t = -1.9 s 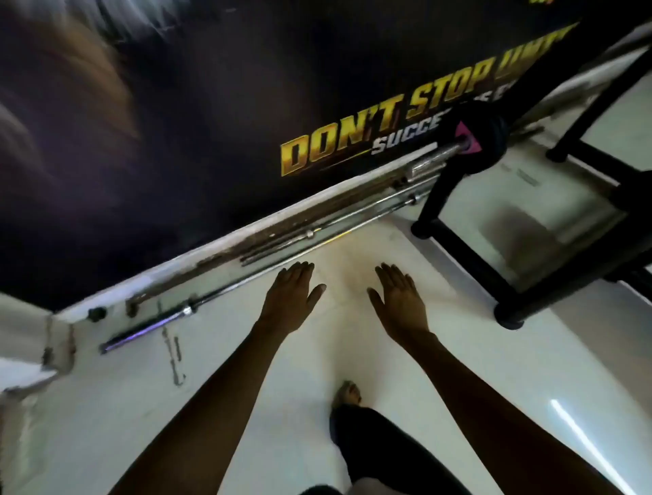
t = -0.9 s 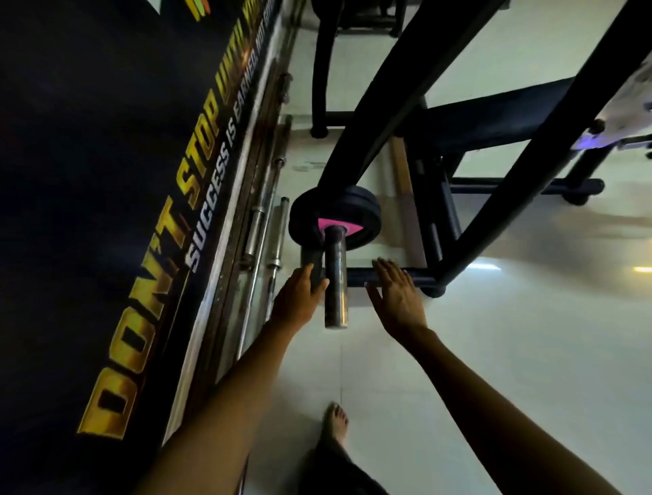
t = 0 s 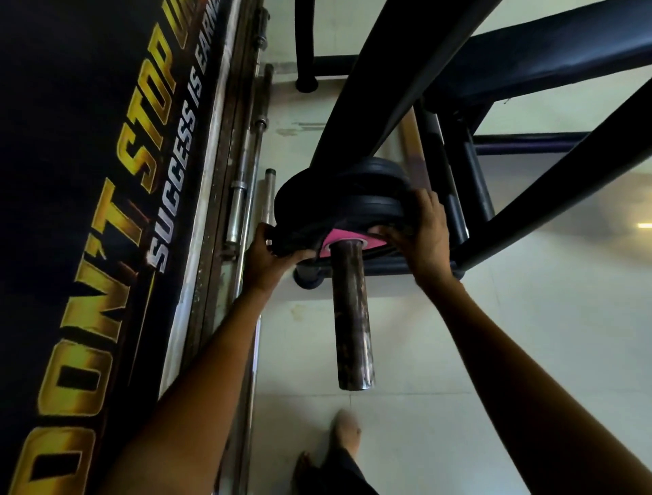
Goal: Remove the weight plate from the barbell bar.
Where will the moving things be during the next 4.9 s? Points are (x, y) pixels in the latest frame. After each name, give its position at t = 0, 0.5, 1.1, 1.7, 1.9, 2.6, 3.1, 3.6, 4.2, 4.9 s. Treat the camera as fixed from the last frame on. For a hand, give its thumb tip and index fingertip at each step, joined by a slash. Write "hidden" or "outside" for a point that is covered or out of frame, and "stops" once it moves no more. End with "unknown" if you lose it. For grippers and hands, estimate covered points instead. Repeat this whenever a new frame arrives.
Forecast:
black weight plate with pink triangle: (344, 229) (351, 293) outside hidden hidden hidden hidden hidden outside outside
left hand: (312, 252)/(286, 236) (318, 315)/(296, 282) outside unknown
right hand: (371, 227)/(398, 199) (383, 304)/(404, 289) outside unknown

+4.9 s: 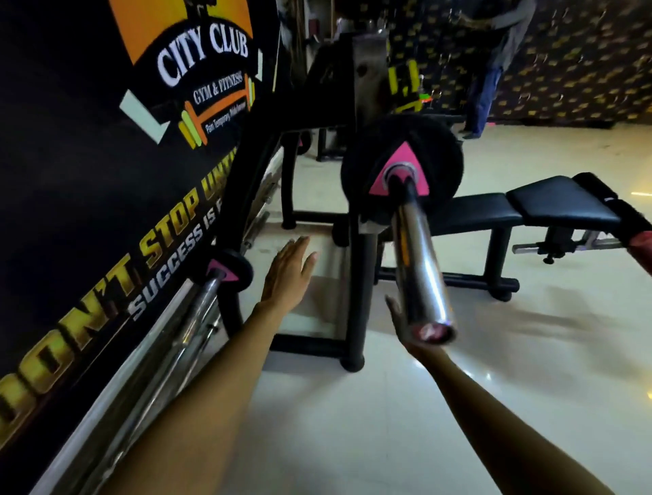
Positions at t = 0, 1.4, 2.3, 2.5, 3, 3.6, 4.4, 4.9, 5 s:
black weight plate with pink triangle: (221, 272) (217, 268) (199, 308) (183, 335) (142, 393) (179, 412) (426, 328) (427, 276) (423, 269)
left hand: (313, 254)/(306, 236) (208, 279)/(195, 276) (175, 307)/(174, 298) (158, 334)/(157, 330) (101, 402)/(107, 384) (87, 440)/(125, 369) (390, 340)/(349, 292) (395, 257)/(372, 207) (392, 248)/(367, 201)
right hand: (397, 301)/(402, 287) (215, 266)/(230, 249) (210, 312)/(222, 300) (198, 336)/(203, 323) (152, 387)/(170, 370) (182, 437)/(243, 397) (502, 329)/(518, 293) (482, 279)/(512, 224) (474, 264)/(515, 218)

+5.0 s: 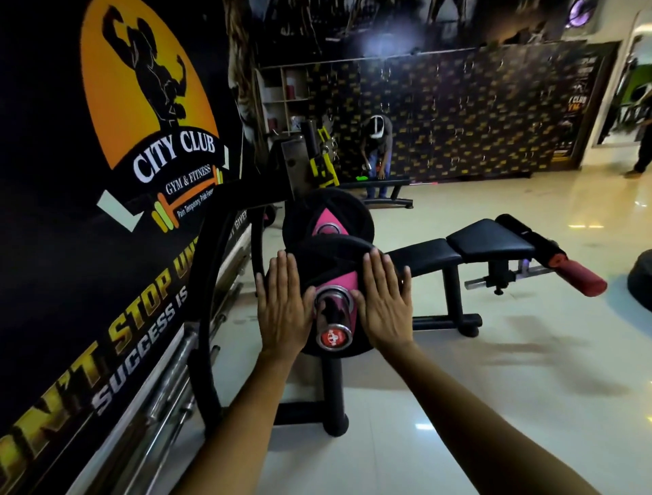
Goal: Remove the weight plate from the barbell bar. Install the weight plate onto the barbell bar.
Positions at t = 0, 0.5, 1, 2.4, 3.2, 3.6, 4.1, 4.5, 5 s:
black weight plate with pink triangle: (332, 294) (328, 243) (329, 227) hidden hidden hidden hidden hidden hidden
left hand: (307, 281)/(282, 250) (313, 240)/(292, 217) (316, 226)/(298, 205) outside/(636, 381) outside outside outside/(642, 196) (597, 186)/(586, 185) (516, 173)/(507, 173)
right hand: (361, 284)/(375, 249) (348, 242)/(358, 213) (347, 227)/(358, 204) outside outside outside outside (611, 184)/(608, 181) (522, 170)/(516, 167)

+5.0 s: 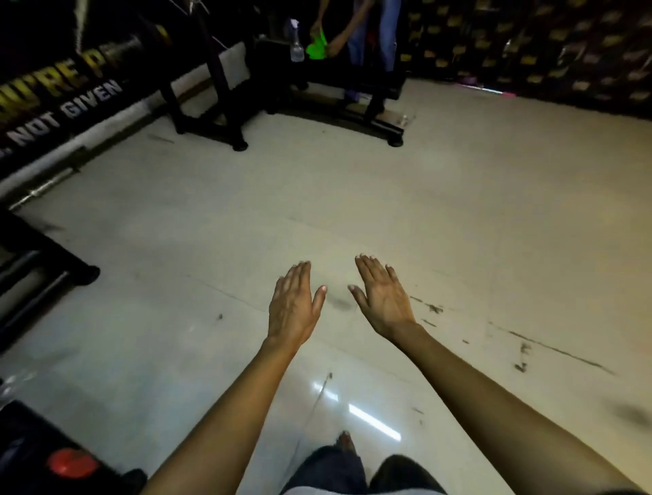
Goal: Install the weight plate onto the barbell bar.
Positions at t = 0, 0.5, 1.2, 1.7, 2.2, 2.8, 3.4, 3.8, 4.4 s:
left hand: (321, 284)/(305, 260) (272, 133)/(256, 128) (178, 51)/(165, 51) (109, 36)/(97, 40) (27, 41)/(15, 46) outside outside outside outside
right hand: (351, 280)/(358, 251) (291, 118)/(290, 103) (196, 41)/(191, 30) (124, 29)/(117, 23) (39, 30)/(28, 26) outside outside outside outside

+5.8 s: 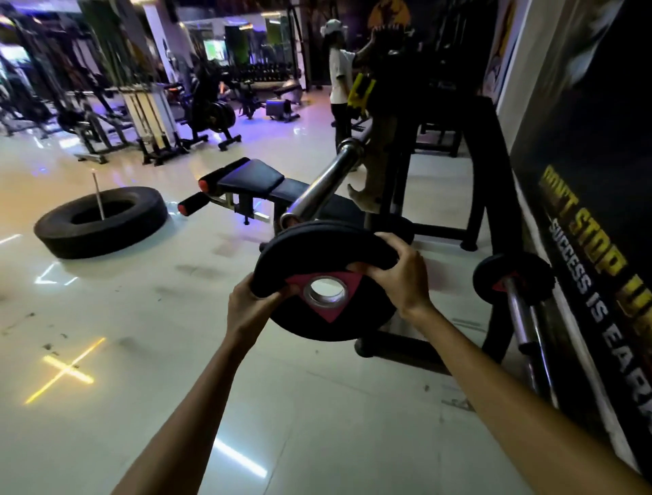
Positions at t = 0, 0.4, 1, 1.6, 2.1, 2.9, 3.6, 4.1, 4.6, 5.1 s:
black weight plate with red triangle: (326, 284) (295, 232) (301, 226) (319, 193) (342, 165) (351, 158) stops
left hand: (296, 289)/(284, 278) (258, 233)/(252, 221) (263, 223)/(259, 209) (300, 184)/(281, 145) (327, 160)/(308, 129) (326, 156)/(317, 135) (366, 294)/(364, 284) (492, 323)/(485, 310) (507, 308)/(499, 297) (490, 283)/(475, 277)
right hand: (347, 264)/(368, 238) (306, 211)/(330, 192) (308, 204)/(334, 183) (325, 183)/(336, 147) (350, 152)/(359, 126) (356, 161)/(367, 141) (404, 316)/(422, 305) (528, 339)/(542, 326) (546, 302)/(557, 291) (526, 274)/(539, 269)

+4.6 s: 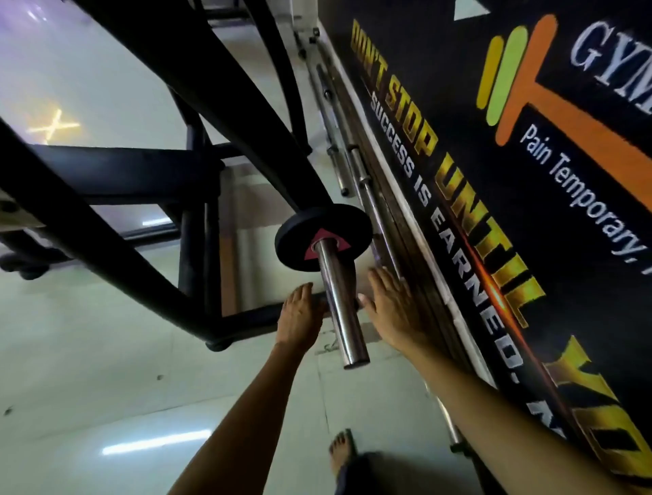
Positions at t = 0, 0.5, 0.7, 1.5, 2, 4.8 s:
black weight plate with red triangle: (323, 239) (321, 238) (323, 238) (361, 394) outside outside
left hand: (320, 303)/(310, 284) (300, 254)/(282, 247) (300, 251)/(286, 243) (335, 415)/(311, 387) outside outside
right hand: (360, 289)/(370, 260) (337, 229)/(351, 211) (338, 230)/(354, 222) (391, 396)/(402, 375) outside outside

